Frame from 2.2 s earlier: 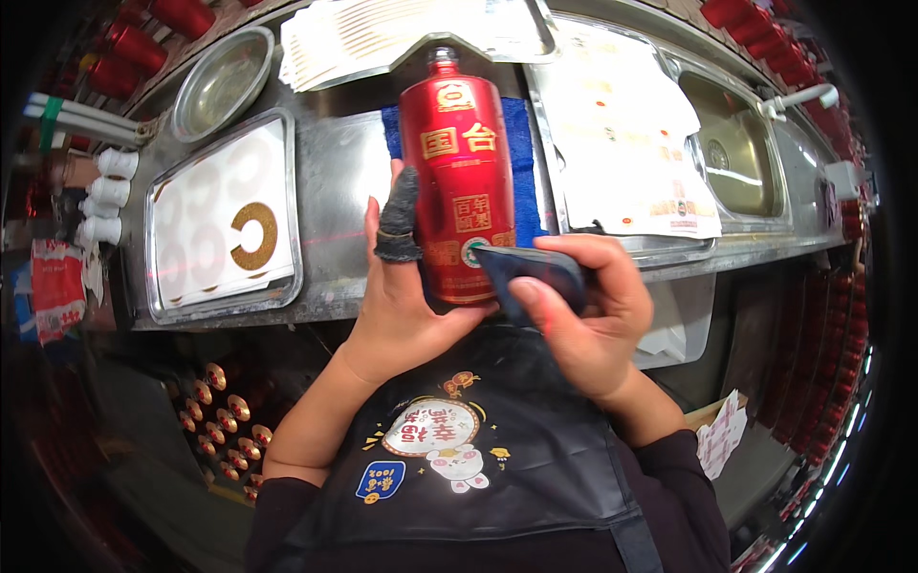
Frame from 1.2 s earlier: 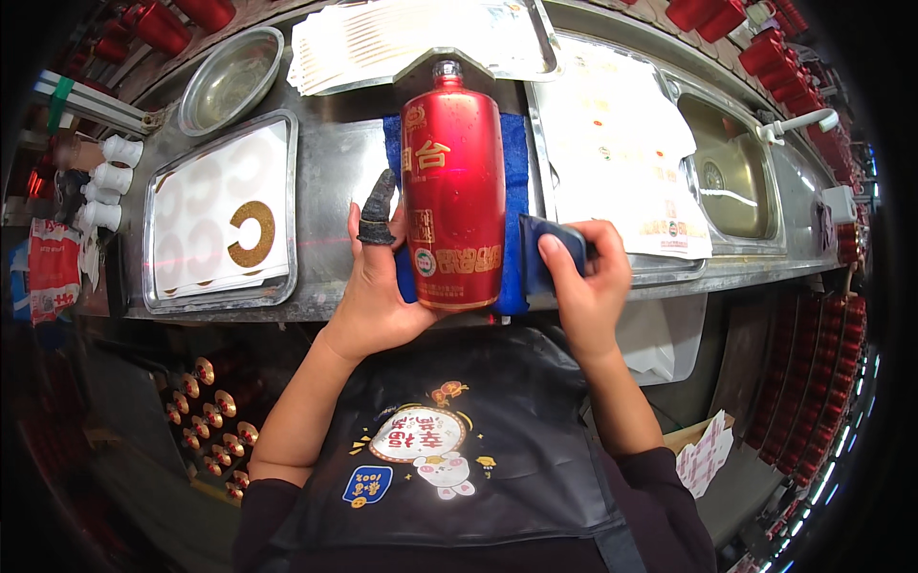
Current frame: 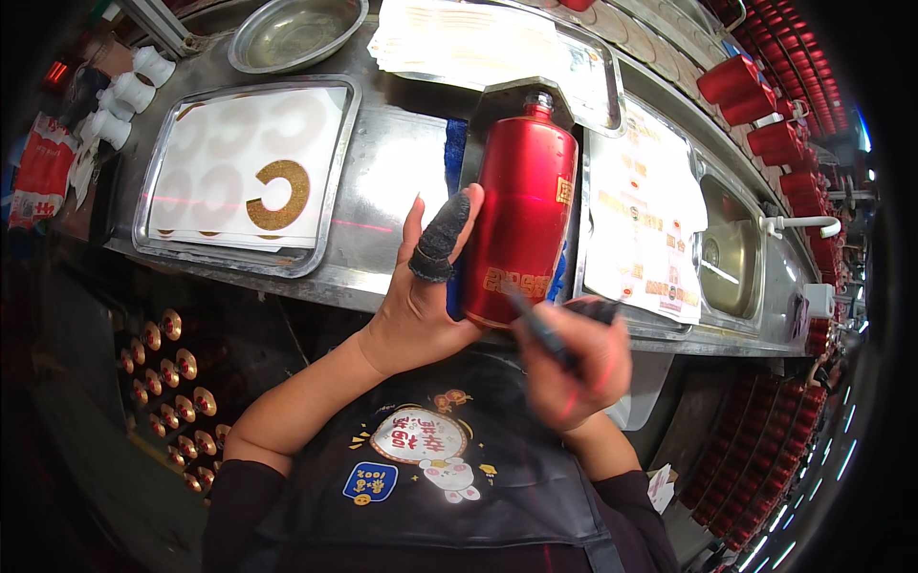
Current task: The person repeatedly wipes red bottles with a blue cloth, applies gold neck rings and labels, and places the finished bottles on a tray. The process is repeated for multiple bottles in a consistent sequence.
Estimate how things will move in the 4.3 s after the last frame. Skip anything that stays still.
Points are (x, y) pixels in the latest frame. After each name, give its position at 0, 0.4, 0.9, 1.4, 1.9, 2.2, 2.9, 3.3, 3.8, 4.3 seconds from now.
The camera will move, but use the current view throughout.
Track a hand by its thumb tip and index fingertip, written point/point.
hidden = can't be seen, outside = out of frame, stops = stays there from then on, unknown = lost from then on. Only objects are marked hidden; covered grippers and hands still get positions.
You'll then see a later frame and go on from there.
dark blue scraper: (536, 324) (572, 329) (493, 340) (537, 340) (554, 232) (550, 300) (543, 227) (576, 314) (583, 288) (607, 265)
left hand: (504, 303)/(480, 196) (507, 309)/(494, 200) (510, 311)/(510, 221) (487, 307)/(475, 199) (511, 322)/(499, 206) (505, 333)/(462, 203) (484, 319)/(464, 206) (505, 328)/(471, 198) (500, 341)/(461, 192) (485, 261)/(442, 154)
right hand: (527, 319)/(545, 307) (547, 310)/(573, 299) (499, 352)/(482, 341) (528, 348)/(537, 334) (552, 236)/(561, 220) (553, 298)/(558, 284) (540, 250)/(548, 241) (575, 304)/(582, 297) (578, 278)/(586, 279) (615, 256)/(623, 237)

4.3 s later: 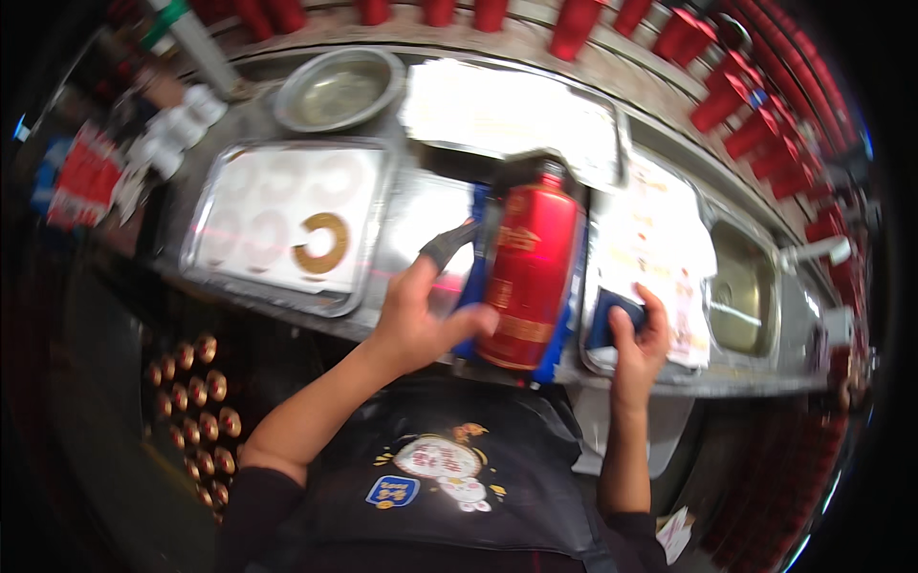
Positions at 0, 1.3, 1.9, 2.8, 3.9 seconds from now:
red bottle with gold lettering: (529, 269) (278, 529) (321, 552) hidden hidden
dark blue scraper: (614, 318) hidden hidden hidden (609, 270)
left hand: (501, 316)/(467, 223) (281, 531)/(287, 548) (317, 559)/(318, 565) (298, 558)/(295, 568) outside
right hand: (621, 309)/(629, 291) (341, 322)/(244, 279) (358, 276)/(295, 239) (396, 342)/(355, 269) (602, 234)/(614, 207)

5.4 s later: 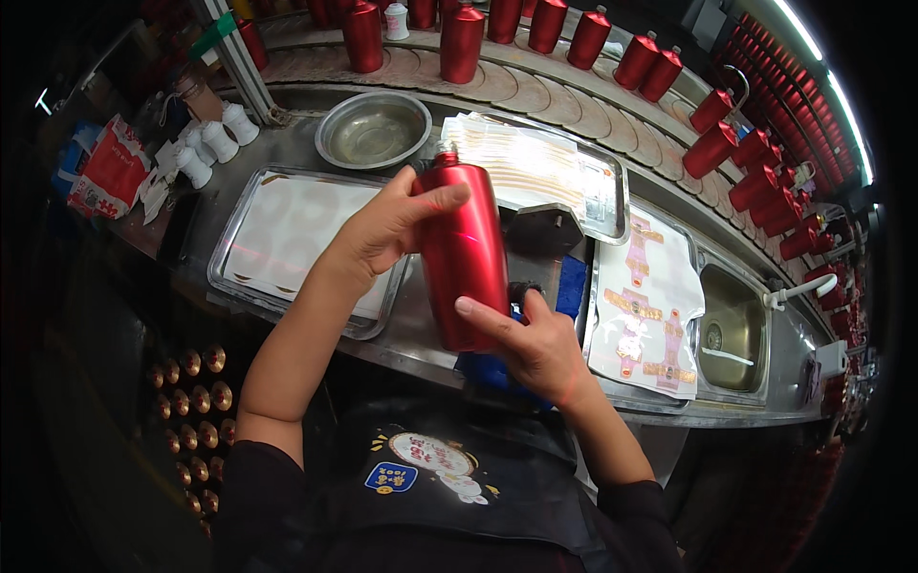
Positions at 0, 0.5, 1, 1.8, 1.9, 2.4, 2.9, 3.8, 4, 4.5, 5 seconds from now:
plain red bottle: (463, 251) (464, 251) (451, 253) (434, 240) (434, 240) (434, 240) (434, 240) (434, 240) (434, 240) (434, 240) (429, 228)
dark blue scraper: hidden hidden hidden (606, 370) (597, 369) (594, 363) (587, 357) (441, 389) (389, 396) (533, 311) hidden
gold C-shaped neck decal: (355, 259) (355, 259) (355, 259) (346, 266) (327, 259) (297, 217) (284, 193) (298, 259) (331, 322) (450, 263) (457, 253)
left hand: (464, 180)/(450, 180) (450, 313)/(479, 203) (474, 315)/(458, 220) (317, 277)/(280, 238) (298, 250)/(260, 221) (273, 205)/(249, 187) (261, 192)/(247, 176) (269, 244)/(253, 213) (291, 305)/(266, 258) (415, 252)/(390, 209) (432, 259)/(404, 191)
right hand: (489, 341)/(463, 301) (470, 313)/(502, 205) (456, 311)/(494, 227) (602, 319)/(609, 285) (594, 314)/(598, 277) (590, 309)/(595, 279) (583, 303)/(588, 274) (331, 329)/(327, 312) (362, 333)/(357, 310) (511, 247)/(502, 213) (471, 256)/(484, 193)

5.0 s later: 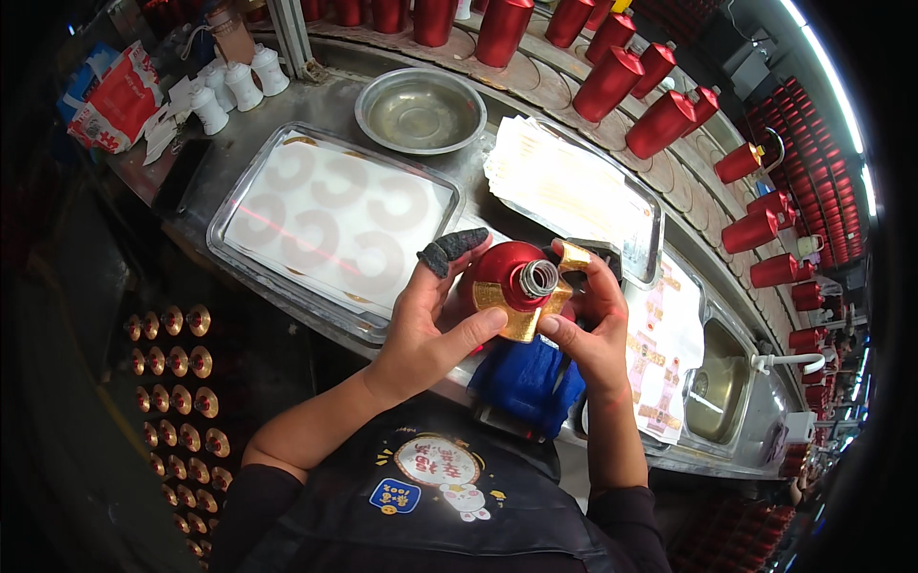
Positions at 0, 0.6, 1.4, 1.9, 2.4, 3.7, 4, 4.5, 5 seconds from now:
left hand: (497, 318)/(478, 235) (503, 312)/(488, 239) (503, 304)/(486, 236) (508, 318)/(486, 235) (518, 313)/(491, 239) (507, 309)/(486, 229) (517, 319)/(489, 237) (514, 327)/(482, 227) (513, 325)/(485, 227)
right hand: (536, 320)/(554, 252) (539, 315)/(567, 239) (535, 318)/(566, 238) stops

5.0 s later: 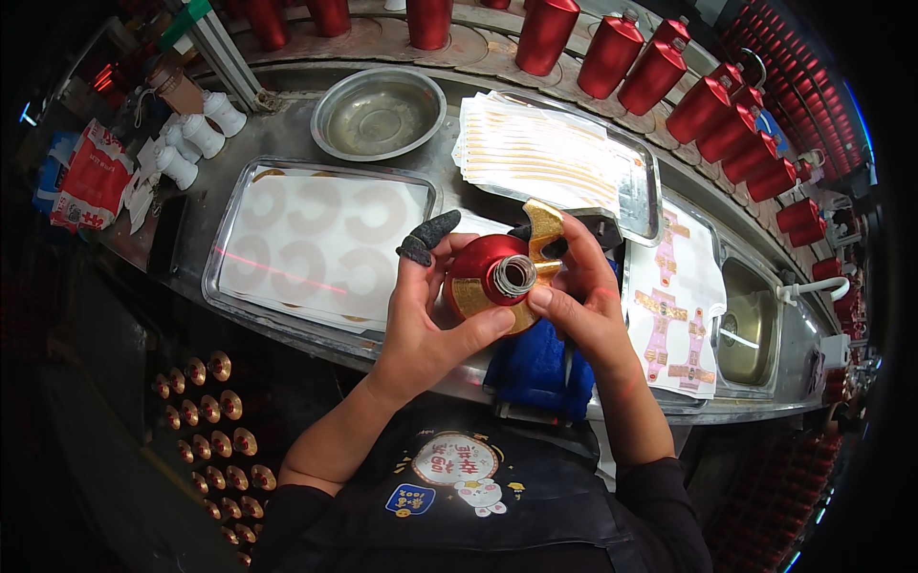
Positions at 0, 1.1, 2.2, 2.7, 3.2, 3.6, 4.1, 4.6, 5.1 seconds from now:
plain red bottle: (492, 284) (499, 283) (487, 284) (485, 306) (482, 309) (474, 315) (472, 311) (475, 312) (468, 316)
gold C-shaped neck decal: (518, 314) (513, 312) (492, 301) (489, 327) (484, 331) (481, 343) (477, 341) (483, 337) (472, 338)
left hand: (504, 318)/(456, 220) (478, 341)/(478, 278) (515, 317)/(473, 247) (497, 374)/(490, 257) (480, 376)/(493, 258) (473, 349)/(468, 261) (457, 323)/(462, 267) (474, 336)/(461, 263) (476, 377)/(477, 263)
right hand: (531, 293)/(539, 213) (522, 307)/(547, 211) (523, 274)/(543, 179) (522, 292)/(548, 186) (512, 326)/(545, 206) (497, 338)/(533, 217) (495, 330)/(534, 220) (504, 324)/(534, 215) (517, 297)/(542, 202)

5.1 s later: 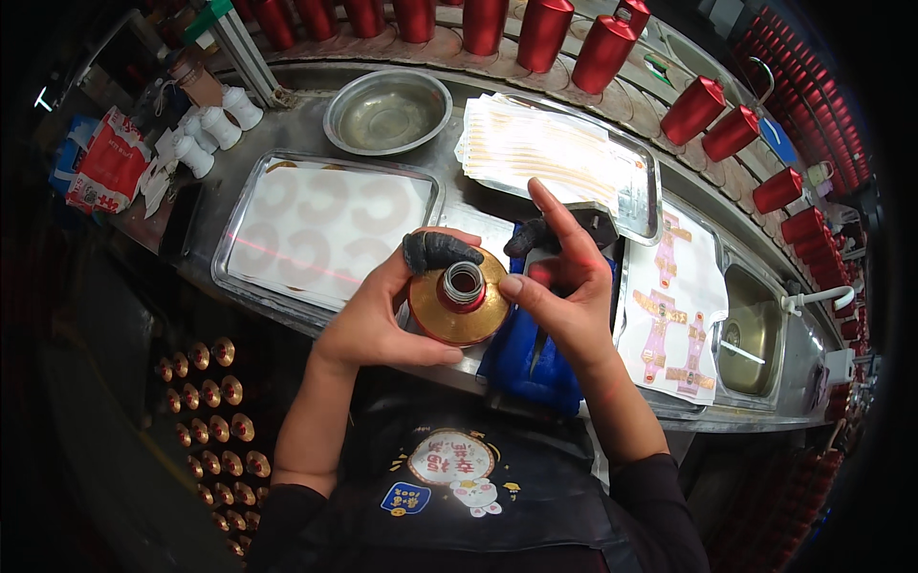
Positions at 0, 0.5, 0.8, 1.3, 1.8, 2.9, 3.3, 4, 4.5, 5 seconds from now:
plain red bottle: (459, 297) (454, 295) (451, 297) (452, 297) (452, 298) (458, 301) (461, 300) (480, 293) (487, 286) (494, 292)
dark blue scraper: (539, 350) (527, 374) (530, 370) (541, 374) (537, 376) (539, 274) (556, 304) (490, 364) (504, 336) (508, 332)
gold C-shaped neck decal: (463, 319) (472, 310) (470, 309) (475, 305) (474, 307) (469, 322) (472, 320) (496, 315) (490, 303) (495, 306)
left hand: (466, 358)/(470, 247) (462, 323)/(464, 250) (458, 325)/(465, 257) (464, 326)/(463, 252) (468, 322)/(462, 248) (468, 355)/(457, 263) (474, 355)/(460, 257) (501, 335)/(462, 261) (516, 319)/(465, 268) (507, 333)/(481, 247)
right hand: (508, 281)/(535, 192) (485, 315)/(492, 255) (481, 307)/(482, 264) (507, 303)/(489, 264) (500, 310)/(489, 273) (524, 275)/(538, 247) (528, 286)/(549, 262) (500, 376)/(488, 375) (513, 355)/(494, 346) (511, 346)/(507, 341)

